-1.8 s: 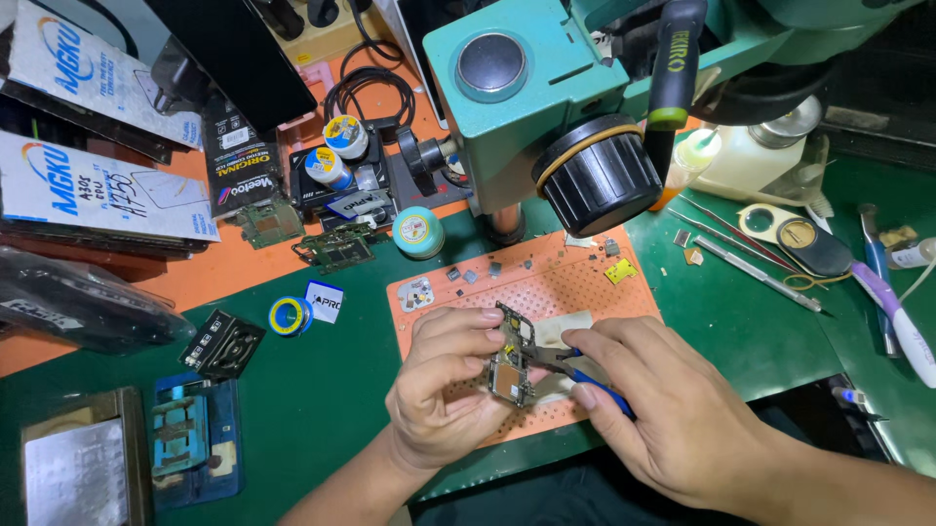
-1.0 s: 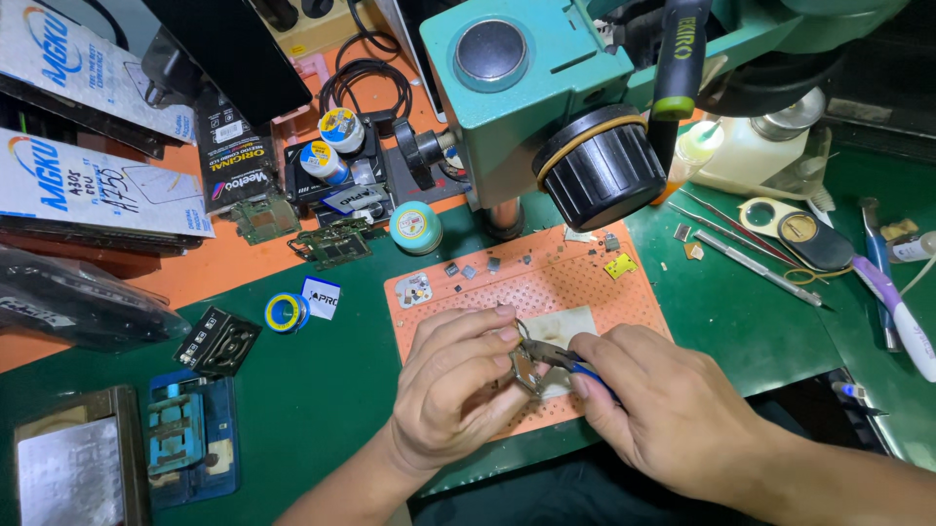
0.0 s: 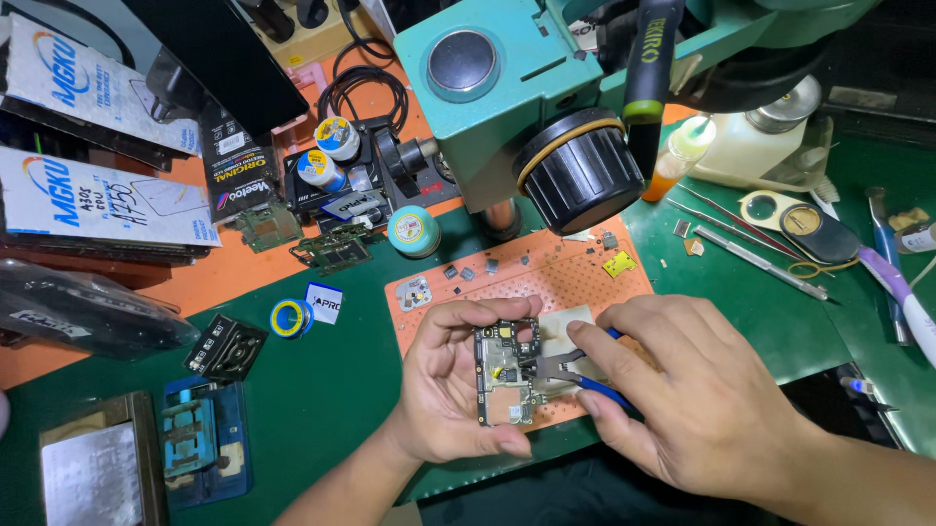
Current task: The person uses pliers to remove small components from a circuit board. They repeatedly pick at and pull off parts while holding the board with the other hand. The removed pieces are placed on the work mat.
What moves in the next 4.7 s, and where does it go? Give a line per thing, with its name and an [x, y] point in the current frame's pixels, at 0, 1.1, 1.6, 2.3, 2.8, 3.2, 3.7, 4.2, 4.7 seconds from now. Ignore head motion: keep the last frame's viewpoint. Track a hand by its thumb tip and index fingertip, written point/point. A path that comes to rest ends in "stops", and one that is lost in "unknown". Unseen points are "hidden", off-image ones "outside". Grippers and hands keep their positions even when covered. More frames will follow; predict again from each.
small phone circuit board with copper patch: [506, 373] [526, 377] [512, 368] [513, 372] [515, 368] [513, 362] [512, 361] [504, 376] [523, 386]
blue-handled cutting pliers: [582, 368] [588, 372] [581, 363] [578, 371] [592, 366] [580, 361] [582, 364] [580, 387] [598, 390]
left hand: [516, 450]/[490, 323] [543, 437]/[531, 327] [534, 431]/[501, 320] [540, 429]/[503, 323] [510, 410]/[537, 315] [514, 414]/[524, 303] [503, 386]/[539, 308] [532, 393]/[493, 350] [535, 403]/[526, 356]
right hand: [585, 399]/[577, 335] [600, 390]/[585, 362] [588, 379]/[577, 338] [582, 385]/[581, 355] [601, 383]/[575, 348] [585, 379]/[568, 333] [589, 377]/[577, 350] [586, 407]/[579, 379] [603, 410]/[590, 382]

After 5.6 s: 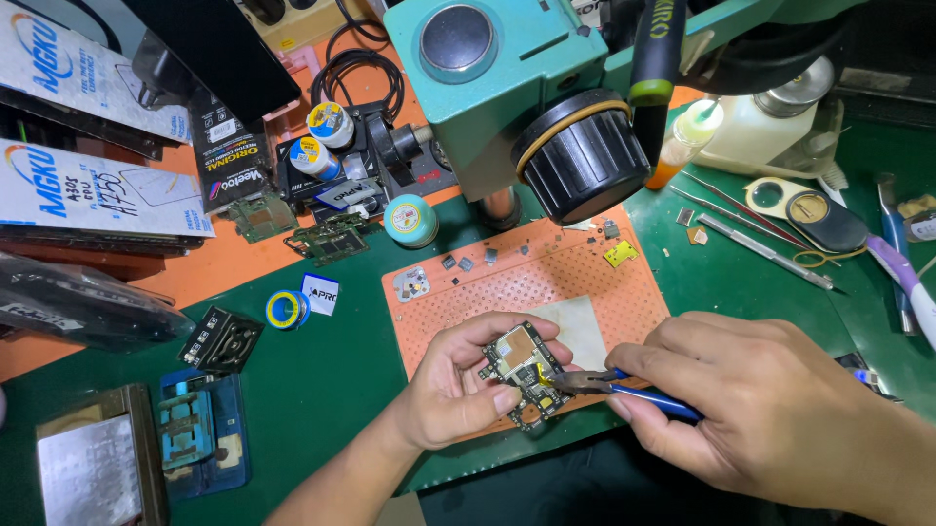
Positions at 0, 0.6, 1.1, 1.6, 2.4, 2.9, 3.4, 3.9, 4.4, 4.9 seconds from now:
small phone circuit board with copper patch: [525, 374] [510, 367] [509, 369] [511, 371] [520, 388] [515, 396] [519, 401] [529, 404] [524, 401] [528, 370]
blue-handled cutting pliers: [611, 383] [593, 359] [581, 365] [587, 365] [601, 377] [606, 370] [616, 369] [617, 369] [608, 380] [596, 361]
left hand: [514, 397]/[548, 332] [518, 409]/[504, 333] [521, 390]/[499, 334] [509, 382]/[515, 336] [517, 396]/[543, 361] [539, 409]/[529, 366] [541, 405]/[540, 369] [536, 396]/[553, 374] [543, 405]/[555, 375] [540, 398]/[532, 342]
right hand: [619, 402]/[611, 364] [593, 390]/[585, 326] [587, 385]/[585, 352] [592, 388]/[589, 350] [607, 397]/[600, 356] [614, 402]/[600, 333] [621, 395]/[598, 345] [618, 390]/[602, 354] [608, 395]/[600, 383] [599, 374]/[597, 344]

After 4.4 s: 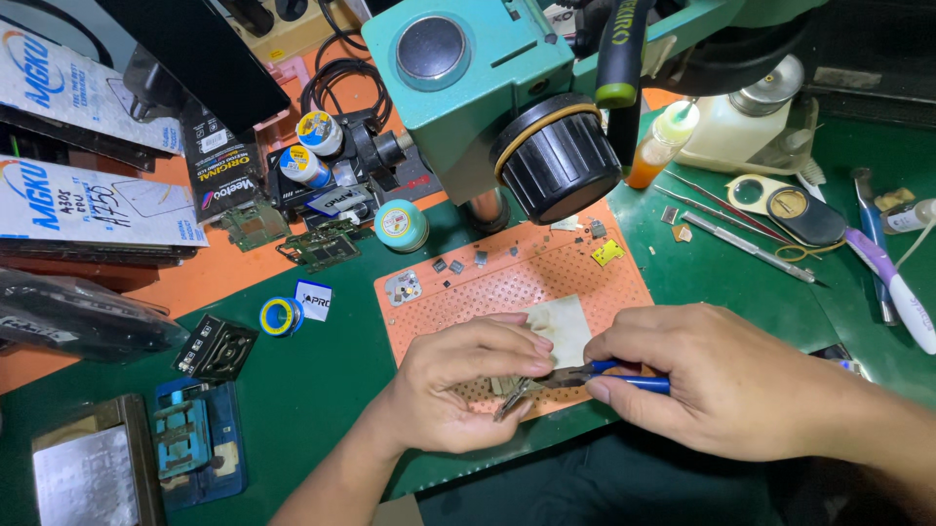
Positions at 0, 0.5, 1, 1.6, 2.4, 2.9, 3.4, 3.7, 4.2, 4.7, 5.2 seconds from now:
small phone circuit board with copper patch: [513, 397] [517, 368] [500, 357] [492, 357] [511, 355] [510, 360] [504, 373] [504, 387] [500, 401] [494, 354] [494, 356]
blue-handled cutting pliers: [595, 376] [583, 356] [582, 334] [601, 326] [581, 346] [582, 350] [579, 360] [583, 376] [584, 396] [582, 355] [573, 349]
left hand: [533, 402]/[542, 371] [529, 394]/[521, 340] [489, 369]/[502, 319] [473, 376]/[503, 306] [507, 378]/[509, 311] [509, 373]/[507, 319] [498, 363]/[526, 346] [500, 385]/[535, 363] [489, 402]/[542, 373] [511, 417]/[492, 285] [526, 421]/[481, 289]
right hand: [595, 390]/[588, 378] [586, 370]/[583, 340] [600, 363]/[572, 310] [607, 352]/[598, 297] [583, 365]/[580, 330] [587, 366]/[582, 339] [585, 371]/[578, 346] [587, 392]/[587, 356] [587, 418]/[586, 378] [585, 372]/[578, 350] [575, 371]/[567, 330]

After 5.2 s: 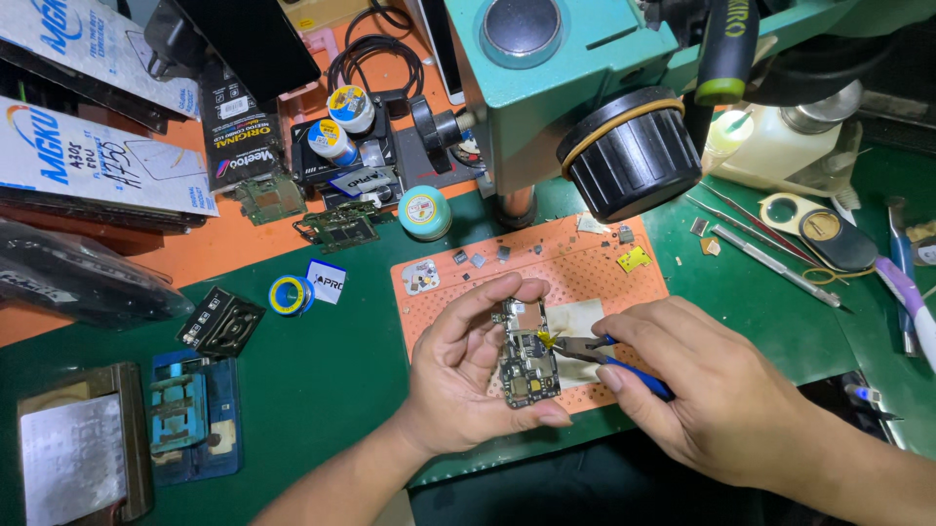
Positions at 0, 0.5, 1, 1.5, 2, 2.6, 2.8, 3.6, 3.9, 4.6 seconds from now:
small phone circuit board with copper patch: [525, 354] [526, 358] [519, 359] [522, 361] [528, 371] [531, 373] [531, 385] [539, 358] stops
blue-handled cutting pliers: [605, 354] [605, 362] [606, 371] [608, 376] [608, 358] [616, 383] [613, 392] [604, 345] [601, 342] [598, 339]
left hand: [556, 424]/[515, 284] [560, 407]/[531, 297] [538, 408]/[547, 298] [535, 416]/[554, 296] [562, 416]/[537, 301] [486, 356]/[549, 291] [506, 373]/[576, 335] [515, 343]/[554, 305] [538, 365]/[538, 305] [534, 348]/[543, 305]
right hand: [607, 377]/[600, 333] [608, 377]/[609, 355] [608, 389]/[608, 359] [609, 392]/[607, 361] [617, 383]/[605, 322] [617, 395]/[619, 362] [614, 406]/[614, 371] [610, 362]/[586, 318] [610, 358]/[600, 335] [611, 354]/[586, 329]

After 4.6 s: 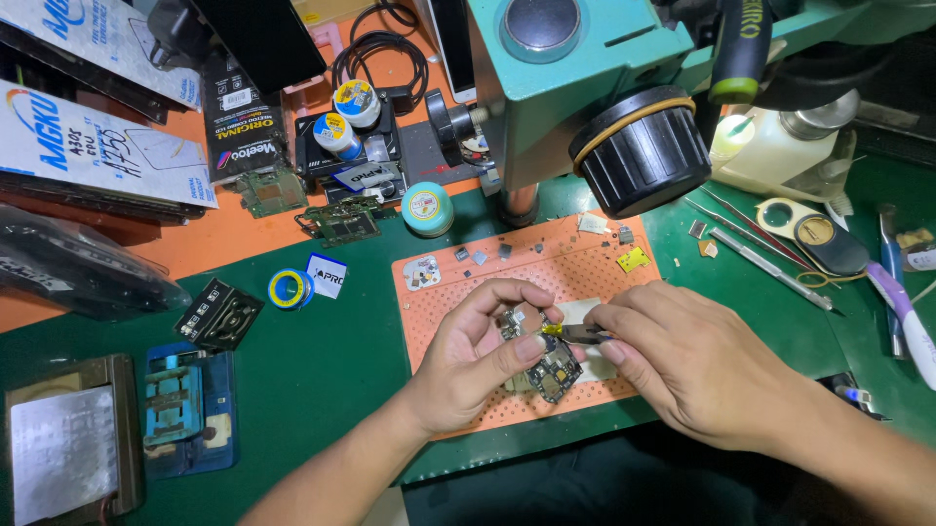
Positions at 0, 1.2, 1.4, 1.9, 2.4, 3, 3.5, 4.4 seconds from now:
left hand: [538, 343]/[546, 301] [516, 314]/[548, 328] [521, 329]/[551, 332] [554, 369]/[557, 317] [552, 375]/[552, 293] [554, 380]/[560, 298] [543, 370]/[558, 287] [565, 388]/[557, 294]
right hand: [612, 351]/[588, 326] [592, 362]/[579, 331] [587, 364]/[581, 336] [590, 347]/[600, 336] [601, 346]/[594, 321] [599, 352]/[604, 343] [602, 348]/[594, 325] [600, 353]/[602, 347]

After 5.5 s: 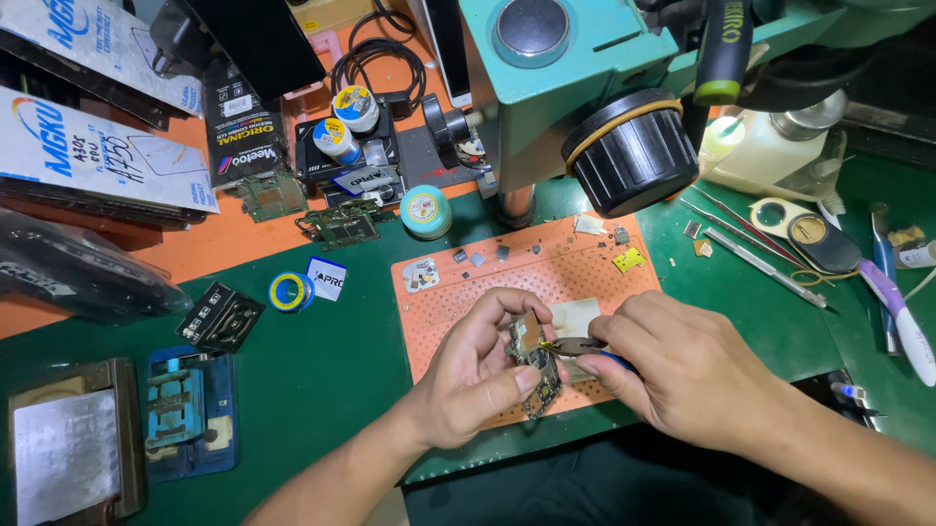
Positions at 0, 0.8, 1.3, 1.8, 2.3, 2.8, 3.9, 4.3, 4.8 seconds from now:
small phone circuit board with copper patch: [534, 364] [535, 346] [523, 381] [522, 369] [539, 359] [541, 369] [529, 381] [547, 362] [551, 363]
blue-handled cutting pliers: [598, 349] [601, 341] [600, 377] [600, 384] [617, 365] [607, 363] [609, 361] [609, 345] [603, 358]
left hand: [531, 371]/[543, 323] [506, 347]/[559, 313] [568, 400]/[531, 334] [545, 409]/[537, 347] [547, 388]/[566, 356] [578, 411]/[541, 320] [524, 366]/[555, 362] [552, 398]/[539, 320] [569, 393]/[529, 340]
right hand: [589, 360]/[598, 342] [598, 356]/[592, 317] [597, 407]/[556, 343] [585, 414]/[556, 349] [615, 385]/[567, 339] [595, 388]/[574, 341] [615, 376]/[576, 341] [610, 369]/[591, 317] [592, 375]/[581, 325]

